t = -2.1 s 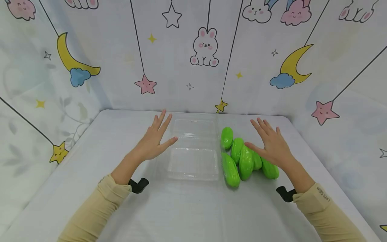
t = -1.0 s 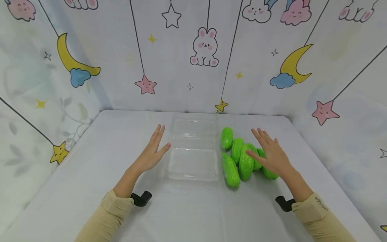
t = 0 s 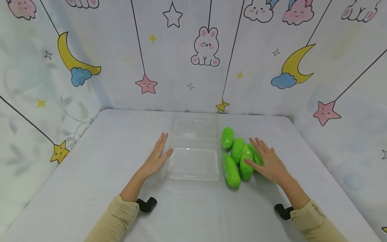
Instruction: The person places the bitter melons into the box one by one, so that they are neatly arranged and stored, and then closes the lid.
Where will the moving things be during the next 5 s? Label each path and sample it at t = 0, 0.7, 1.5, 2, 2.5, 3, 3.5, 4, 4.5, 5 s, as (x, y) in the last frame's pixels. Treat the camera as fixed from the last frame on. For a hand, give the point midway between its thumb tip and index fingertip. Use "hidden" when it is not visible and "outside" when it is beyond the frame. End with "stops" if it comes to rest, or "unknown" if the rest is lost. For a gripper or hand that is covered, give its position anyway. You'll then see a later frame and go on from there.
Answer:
green bitter melon: (247, 163) (247, 163) (247, 163) (247, 163) (248, 162) (248, 160) (247, 157) (243, 155) (237, 151) (233, 151)
left hand: (170, 141) (175, 145) (175, 148) (177, 147) stops
right hand: (249, 150) (246, 155) (245, 160) (246, 159) (246, 157) (248, 155) (247, 152) (243, 148) (236, 146) (233, 145)

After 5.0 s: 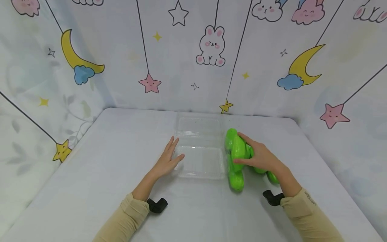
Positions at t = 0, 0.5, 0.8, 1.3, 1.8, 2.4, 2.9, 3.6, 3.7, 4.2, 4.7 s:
green bitter melon: (238, 153) (232, 153) (229, 152) (222, 152) (216, 152) (206, 153) (197, 154) (188, 155) (187, 155) (184, 156) (183, 156)
right hand: (238, 147) (232, 147) (227, 146) (221, 146) (215, 146) unknown

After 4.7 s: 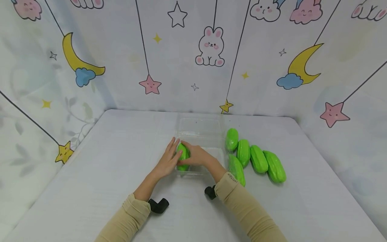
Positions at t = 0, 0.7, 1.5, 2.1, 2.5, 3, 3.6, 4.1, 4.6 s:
right hand: (180, 152) (180, 151) (185, 150) (192, 148) (199, 145) (209, 143) (229, 143) (241, 148) (251, 150)

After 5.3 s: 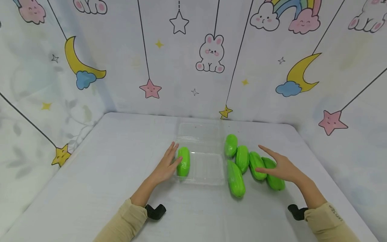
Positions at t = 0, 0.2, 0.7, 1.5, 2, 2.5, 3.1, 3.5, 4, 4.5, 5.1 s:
green bitter melon with pointed stem: (274, 174) (274, 174) (274, 174) (274, 174) (274, 175) (274, 173) (277, 166) (270, 162) (262, 160) (254, 158) (245, 155)
right hand: (260, 158) (264, 159) (269, 166) (272, 173) (272, 175) (273, 174) (277, 165) (269, 162) (260, 158) (252, 156) (245, 154)

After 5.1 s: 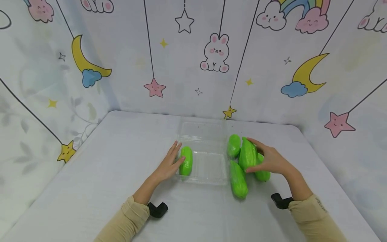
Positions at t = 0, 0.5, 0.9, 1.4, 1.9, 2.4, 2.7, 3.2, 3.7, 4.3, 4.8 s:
green bitter melon with pointed stem: (249, 155) (240, 154) (235, 154) (224, 154) (217, 155) (211, 157) (207, 158) (203, 159) (197, 161) stops
right hand: (248, 155) (239, 153) (234, 152) (223, 153) (216, 155) (208, 156) (205, 156) (201, 157) (195, 159) stops

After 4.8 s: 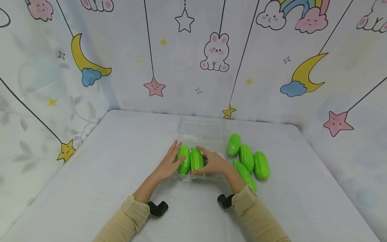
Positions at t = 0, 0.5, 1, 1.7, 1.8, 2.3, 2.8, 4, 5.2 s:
right hand: (195, 160) (196, 158) (203, 156) (215, 157) (218, 157) (227, 156) (239, 155) (259, 155) (259, 162)

